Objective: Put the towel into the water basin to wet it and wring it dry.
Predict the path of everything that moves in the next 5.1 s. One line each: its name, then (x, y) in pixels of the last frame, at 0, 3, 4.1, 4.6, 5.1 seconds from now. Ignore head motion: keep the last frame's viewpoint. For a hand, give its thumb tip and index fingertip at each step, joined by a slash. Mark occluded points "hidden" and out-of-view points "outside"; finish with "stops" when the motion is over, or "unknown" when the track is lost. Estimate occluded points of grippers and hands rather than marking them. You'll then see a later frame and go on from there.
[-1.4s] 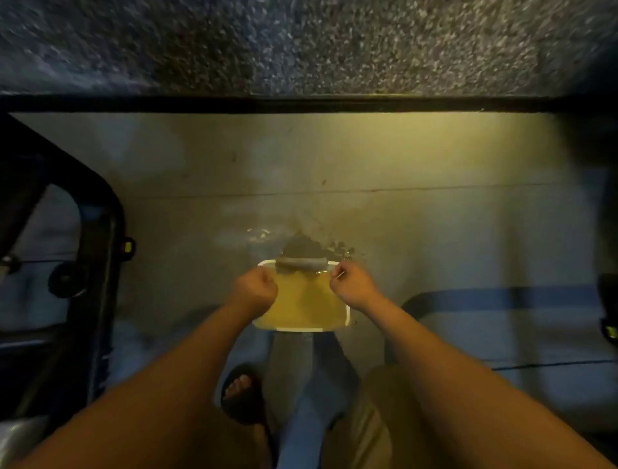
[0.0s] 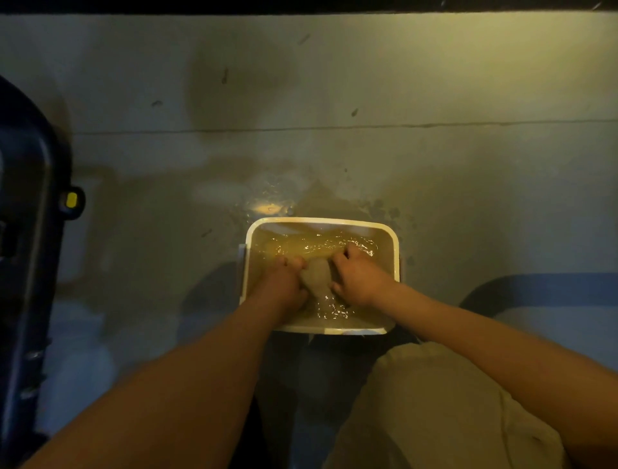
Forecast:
small grey towel: (318, 278) hidden (326, 271) (320, 267) (328, 266)
left hand: (305, 290)/(306, 269) (307, 272)/(314, 264) (316, 279)/(310, 254) (316, 273)/(315, 263) (321, 275)/(327, 249)
right hand: (331, 282)/(333, 258) (297, 271)/(305, 270) (335, 269)/(337, 265) (329, 253)/(319, 267) (323, 254)/(315, 256)

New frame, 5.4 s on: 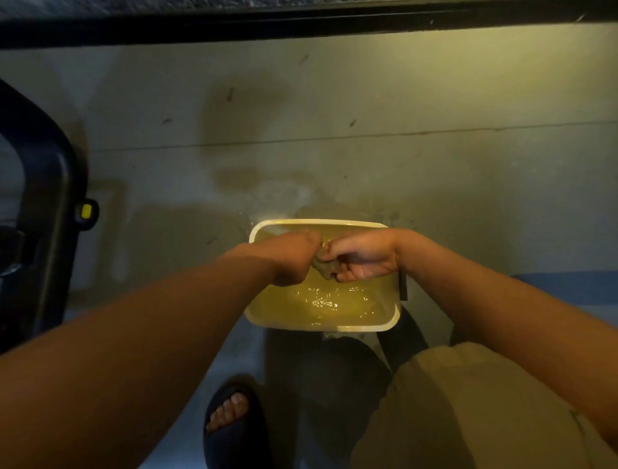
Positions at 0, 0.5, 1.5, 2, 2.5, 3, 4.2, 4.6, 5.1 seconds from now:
small grey towel: (323, 263) (319, 257) (323, 262) hidden hidden hidden hidden (331, 222) hidden
left hand: (302, 259)/(314, 254) (304, 262)/(305, 267) (309, 262)/(305, 259) (316, 285)/(314, 275) (318, 261)/(321, 249) (315, 283)/(313, 288) (316, 275)/(315, 284) (324, 262)/(307, 231) unknown
right hand: (318, 258)/(312, 263) (310, 276)/(325, 280) (313, 285)/(333, 286) (339, 259)/(342, 252) (310, 280)/(332, 274) (326, 256)/(326, 260) (336, 264)/(338, 269) (338, 237)/(344, 205) unknown

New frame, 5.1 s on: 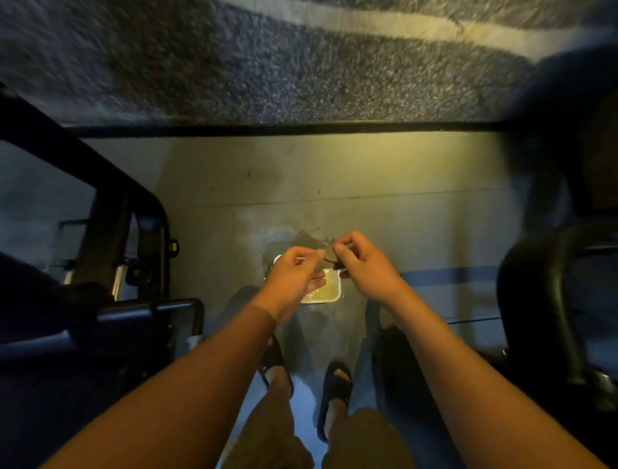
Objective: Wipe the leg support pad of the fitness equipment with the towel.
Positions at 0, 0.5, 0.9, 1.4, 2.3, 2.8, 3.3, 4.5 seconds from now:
small grey towel: (328, 258) (357, 354) outside outside hidden outside outside outside
left hand: (322, 253)/(319, 256) (341, 360)/(345, 359) outside outside unknown
right hand: (336, 248)/(336, 253) (400, 312)/(401, 341) outside outside unknown

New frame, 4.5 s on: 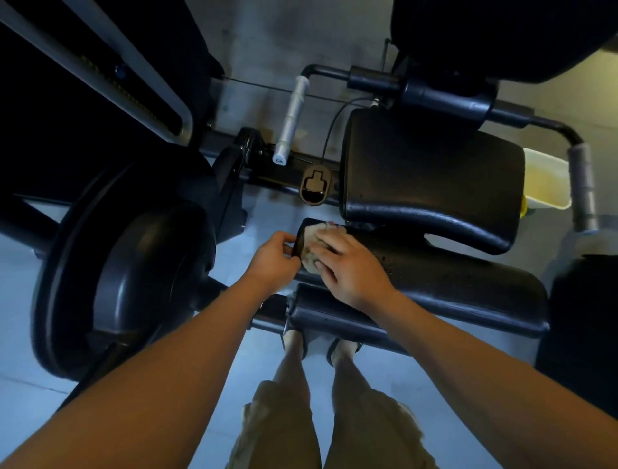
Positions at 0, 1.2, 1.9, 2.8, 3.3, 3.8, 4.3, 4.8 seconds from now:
small grey towel: (320, 243) (302, 217) (342, 251) (377, 275) (383, 268) (393, 244) (383, 231) (386, 230)
left hand: (296, 258)/(297, 240) (304, 253)/(299, 241) (302, 255)/(300, 236) (327, 238)/(330, 228) (343, 243)/(334, 231) (365, 238)/(353, 231) stops
right hand: (320, 262)/(312, 244) (309, 217)/(310, 222) (345, 271)/(339, 253) (370, 305)/(373, 286) (382, 294)/(384, 280) (396, 249)/(392, 240) (384, 237)/(388, 230) (394, 231)/(391, 239)

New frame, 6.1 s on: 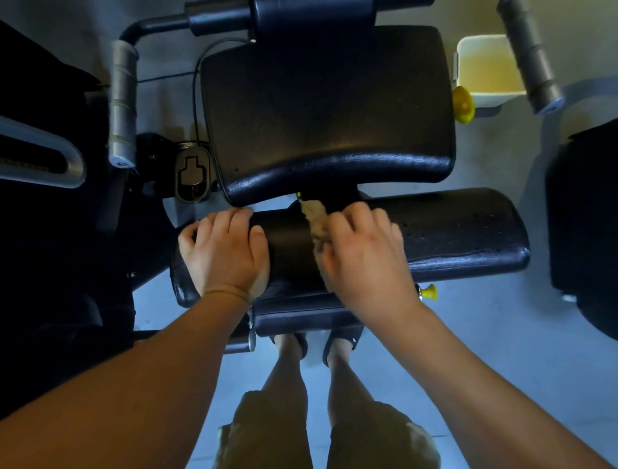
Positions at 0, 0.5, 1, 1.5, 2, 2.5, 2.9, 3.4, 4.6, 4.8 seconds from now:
small grey towel: (317, 224) (320, 232) (308, 242) (331, 242) (297, 281) (369, 264) (428, 258) (395, 231) (443, 239) (420, 230)
left hand: (250, 224)/(251, 214) (250, 225)/(248, 215) (250, 226)/(249, 214) (250, 226)/(251, 214) (248, 230)/(251, 213) (252, 228)/(251, 211) (344, 242)/(330, 208) (360, 222)/(345, 198) (356, 224)/(341, 201) (356, 225)/(340, 202)
right hand: (328, 243)/(334, 232) (321, 266)/(325, 219) (325, 260)/(318, 225) (343, 250)/(345, 246) (301, 314)/(300, 303) (367, 294)/(367, 259) (430, 280)/(434, 250) (403, 258)/(395, 230) (452, 200)/(444, 211) (421, 207)/(429, 191)

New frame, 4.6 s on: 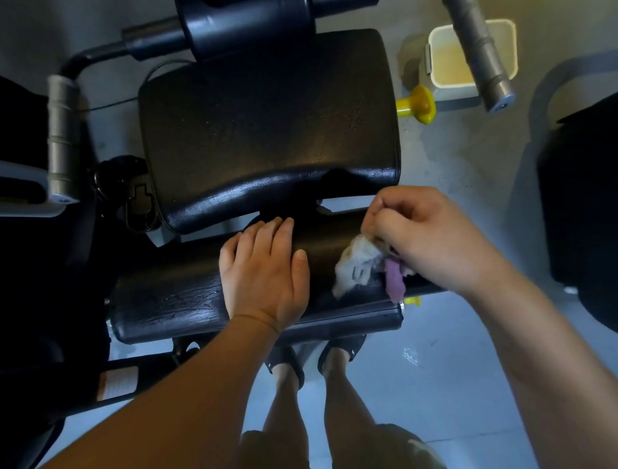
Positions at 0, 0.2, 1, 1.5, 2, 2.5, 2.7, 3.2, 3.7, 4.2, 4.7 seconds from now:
small grey towel: (368, 265) (355, 252) (315, 209) (315, 208) (319, 230) (369, 245) (403, 245) (451, 262) (442, 250) (428, 235) (423, 192)
left hand: (295, 248)/(283, 223) (294, 248)/(283, 223) (293, 249)/(284, 223) (293, 249)/(282, 224) (293, 249)/(284, 225) (295, 252)/(288, 223) (297, 252)/(290, 225) (386, 226)/(377, 212) (392, 220)/(383, 212) (386, 223)/(378, 213) (389, 223)/(378, 215)
right hand: (374, 223)/(367, 235) (354, 228)/(362, 210) (336, 218)/(317, 201) (340, 213)/(325, 206) (332, 258)/(312, 220) (379, 277)/(373, 247) (403, 282)/(398, 255) (448, 299)/(444, 279) (446, 285)/(435, 267) (447, 267)/(418, 251) (450, 198)/(415, 196)

